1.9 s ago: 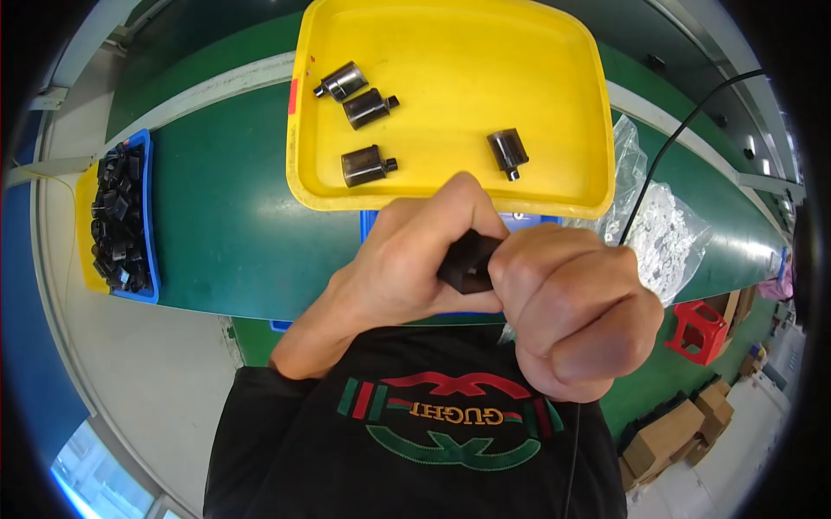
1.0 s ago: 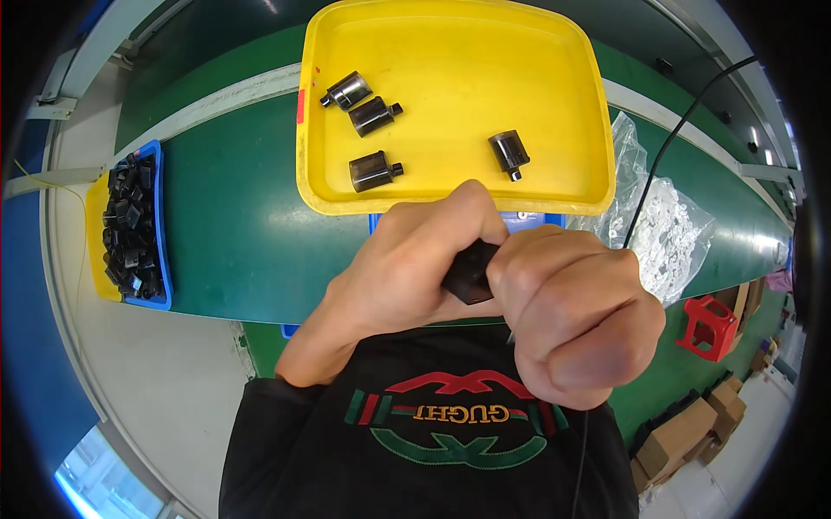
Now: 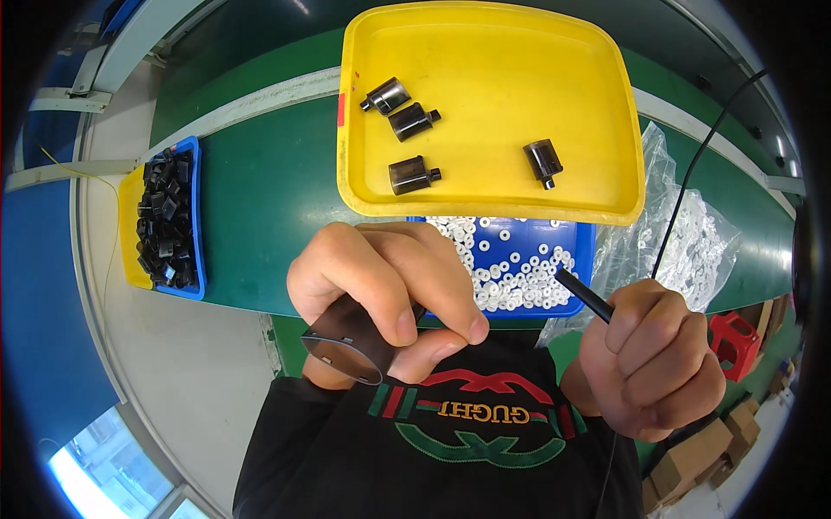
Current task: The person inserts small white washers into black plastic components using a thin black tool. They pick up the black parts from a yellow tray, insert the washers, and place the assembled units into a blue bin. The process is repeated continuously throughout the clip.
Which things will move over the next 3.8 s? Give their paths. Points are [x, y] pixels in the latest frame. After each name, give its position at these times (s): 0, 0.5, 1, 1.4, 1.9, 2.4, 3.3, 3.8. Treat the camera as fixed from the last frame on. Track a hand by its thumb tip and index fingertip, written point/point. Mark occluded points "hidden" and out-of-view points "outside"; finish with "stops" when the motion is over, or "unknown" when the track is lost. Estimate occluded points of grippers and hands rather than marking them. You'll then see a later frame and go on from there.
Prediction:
thin black tool: [586, 296] [573, 297] [560, 362] [562, 343] [564, 324] [565, 310] [573, 305] [590, 308]
black plastic shell: [348, 343] [363, 323] [473, 305] [497, 297] [519, 307] [543, 293] [591, 67] [590, 13]
left hand: [475, 348]/[392, 317] [493, 328]/[407, 289] [515, 296]/[502, 267] [527, 300]/[501, 259] [527, 294]/[492, 261] [482, 264]/[455, 241] outside [388, 103]/[387, 88]
right hand: [636, 428]/[644, 411] [641, 376]/[625, 413] [669, 503]/[668, 475] [557, 402]/[586, 389] [566, 401]/[582, 386] [516, 286]/[514, 321] [520, 279]/[523, 266] [531, 278]/[529, 262]

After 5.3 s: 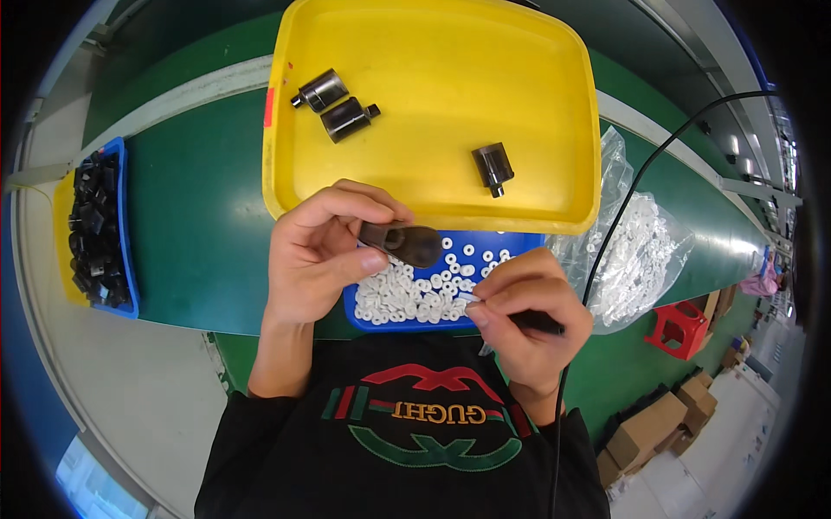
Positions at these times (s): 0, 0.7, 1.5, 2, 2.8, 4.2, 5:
thin black tool: [535, 320] [516, 320] [516, 332] [478, 321] [489, 323] hidden [549, 320]
black plastic shell: [403, 241] [437, 277] [434, 290] [452, 310] [441, 294] [383, 233] [484, 334]
small white washer: [467, 297] hidden hidden hidden hidden hidden [488, 314]
left hand: [378, 271]/[379, 217] [416, 298]/[419, 262] [432, 315]/[445, 281] [458, 337]/[472, 302] [442, 315]/[463, 287] [417, 267]/[409, 234] [495, 404]/[498, 265]
right hand: [470, 307]/[488, 299] [442, 307]/[463, 269] [597, 413]/[601, 410] [505, 389]/[549, 396] [507, 402]/[553, 406] [518, 415]/[522, 430] [477, 297]/[492, 283]

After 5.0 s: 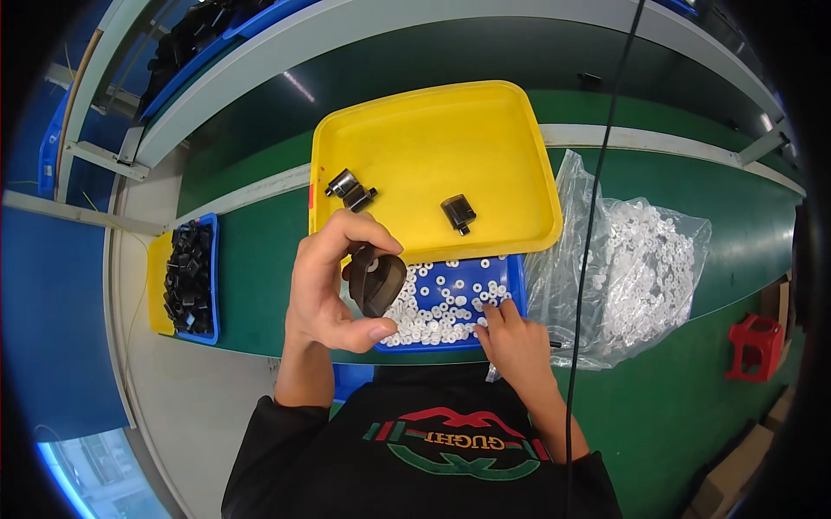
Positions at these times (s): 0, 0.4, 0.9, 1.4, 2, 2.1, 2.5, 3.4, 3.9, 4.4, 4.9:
thin black tool: [554, 344] [554, 340] hidden hidden hidden hidden hidden hidden [459, 327] [464, 328] [448, 323]
black plastic shell: [374, 279] [389, 263] [418, 98] [431, 94] [573, 90] stops
black plastic shell: [457, 211] [457, 211] [457, 211] [457, 211] [453, 221] [440, 218] [392, 274] [403, 283] [401, 293] [406, 288] [395, 296]
small white washer: [371, 265] [374, 238] hidden hidden hidden hidden hidden hidden hidden hidden hidden
left hand: [390, 332]/[383, 244] [376, 286]/[386, 216] [411, 106]/[407, 74] [430, 90]/[420, 80] [438, 235]/[461, 214] [424, 231]/[444, 210] [381, 290]/[387, 246] [416, 313]/[410, 278] [408, 323]/[409, 283] [372, 288]/[369, 266] [417, 331]/[429, 289]
right hand: [481, 329]/[492, 315] [486, 325]/[489, 318] [492, 324]/[491, 313] [493, 311]/[493, 299] [461, 311]/[456, 297] [446, 310]/[446, 299] [413, 315]/[414, 297] [421, 320]/[424, 285] [413, 327]/[420, 277] [417, 318]/[423, 280] [409, 317]/[408, 279]

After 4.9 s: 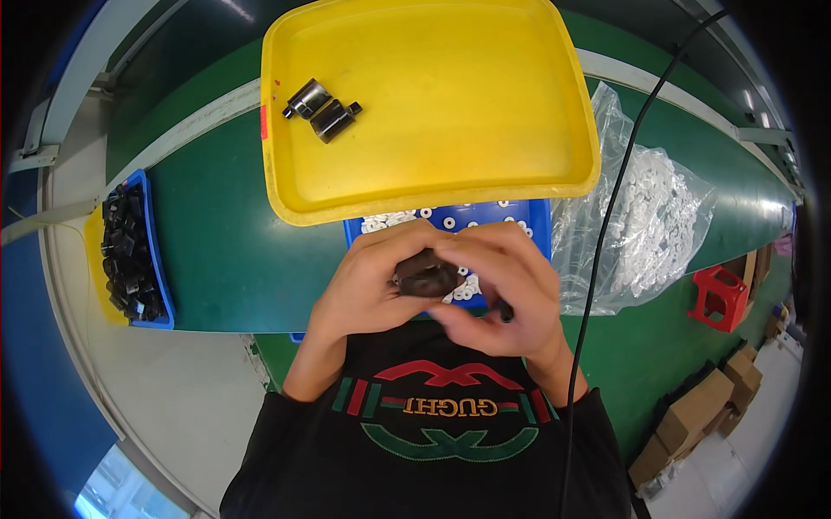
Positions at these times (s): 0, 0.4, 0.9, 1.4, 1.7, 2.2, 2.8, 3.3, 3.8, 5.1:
thin black tool: [504, 310] [511, 303] [442, 275] [483, 296] [508, 309] [536, 285] [546, 276] [542, 275] [505, 327] hidden
black plastic shell: [426, 275] [431, 271] [426, 274] [436, 265] [410, 244] [392, 182] outside outside stops
black plastic shell: [332, 119] [332, 119] [332, 119] [332, 119] [332, 119] [332, 119] [332, 119] [332, 119] [336, 130] [419, 264]
small white washer: hidden hidden hidden hidden [402, 246] [366, 198] hidden hidden hidden hidden
left hand: [435, 299]/[450, 246] [451, 278]/[446, 252] [461, 281]/[450, 252] [472, 270]/[456, 239] [434, 231]/[424, 227] [406, 198]/[373, 165] outside outside [333, 147]/[325, 120] [407, 288]/[432, 241]
right hand: [441, 298]/[442, 248] [652, 355]/[639, 360] [481, 324]/[511, 355] [474, 322]/[509, 335] [526, 413]/[548, 405] [495, 245]/[501, 224] [468, 252]/[480, 247] [466, 253]/[480, 249] [473, 256]/[484, 254] [432, 300]/[440, 250]

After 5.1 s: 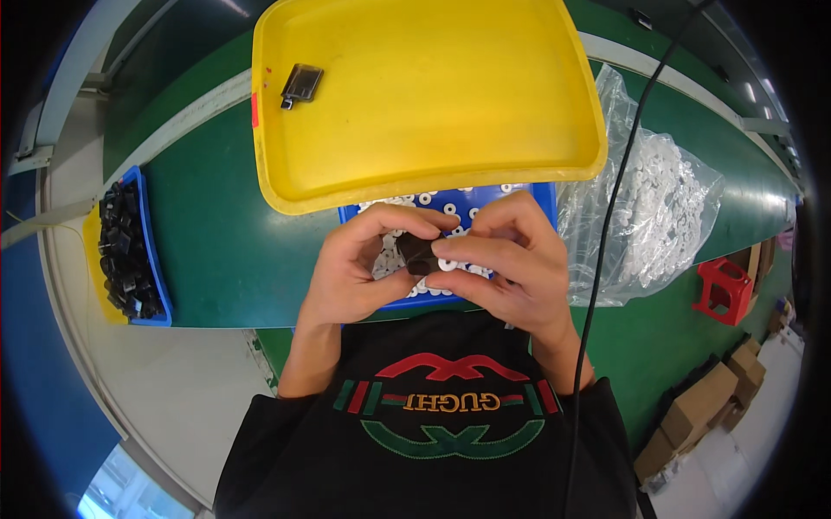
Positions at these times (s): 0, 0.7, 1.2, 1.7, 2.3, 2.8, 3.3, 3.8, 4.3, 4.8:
thin black tool: hidden [515, 285] [524, 309] [515, 292] [523, 312] [520, 305] [522, 255] [444, 264] [438, 276] [472, 278]
black plastic shell: [418, 253] [437, 250] [437, 270] [437, 256] [439, 275] [440, 269] [423, 263] [454, 255] [463, 267] [460, 253]
small white washer: [447, 263] [440, 247] [442, 251] [444, 254] hidden hidden [422, 254] hidden hidden hidden
left hand: [407, 279]/[432, 228] [362, 244]/[368, 189] [367, 261]/[387, 219] [372, 257]/[390, 217] [371, 254]/[394, 219] [388, 274]/[416, 224] [453, 266]/[449, 247] [477, 268]/[463, 232] [486, 276]/[465, 243] [477, 266]/[466, 229]
right hand: [432, 291]/[441, 237] [438, 280]/[451, 233] [441, 300]/[452, 250] [436, 284]/[450, 236] [440, 303]/[452, 256] [438, 305]/[451, 252] [560, 330]/[566, 328] [491, 349]/[533, 352] [484, 349]/[533, 354] [508, 378]/[562, 389]

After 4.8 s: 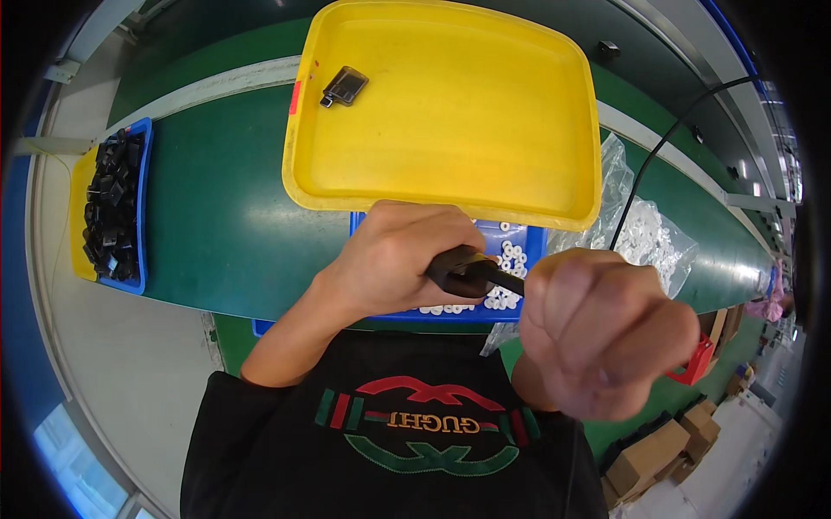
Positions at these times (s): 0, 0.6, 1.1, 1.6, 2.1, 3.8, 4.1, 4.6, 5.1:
thin black tool: [504, 279] [447, 300] [471, 310] [566, 338] hidden [549, 273] [546, 273] [482, 302] [479, 297]
black plastic shell: [461, 271] [437, 292] [454, 304] [426, 268] [347, 357] outside outside hidden hidden
black plastic shell: [345, 86] [345, 86] [345, 86] [345, 86] [345, 86] [345, 98] [387, 187] [410, 238] [419, 250]
small white washer: hidden hidden hidden hidden hidden hidden hidden [435, 258] [412, 250]
left hand: [473, 286]/[472, 251] [472, 307]/[459, 270] [480, 300]/[467, 275] [432, 271]/[431, 248] [370, 302]/[355, 317] [342, 110]/[343, 84] [368, 210]/[380, 173] [388, 255]/[402, 205] [398, 271]/[409, 206]
right hand: [527, 356]/[566, 367] [473, 350]/[522, 386] [481, 410]/[559, 401] [494, 336]/[520, 353] [497, 296]/[495, 297] [466, 261]/[478, 247] [467, 248]/[476, 240] [442, 268]/[447, 239] [434, 276]/[446, 233]

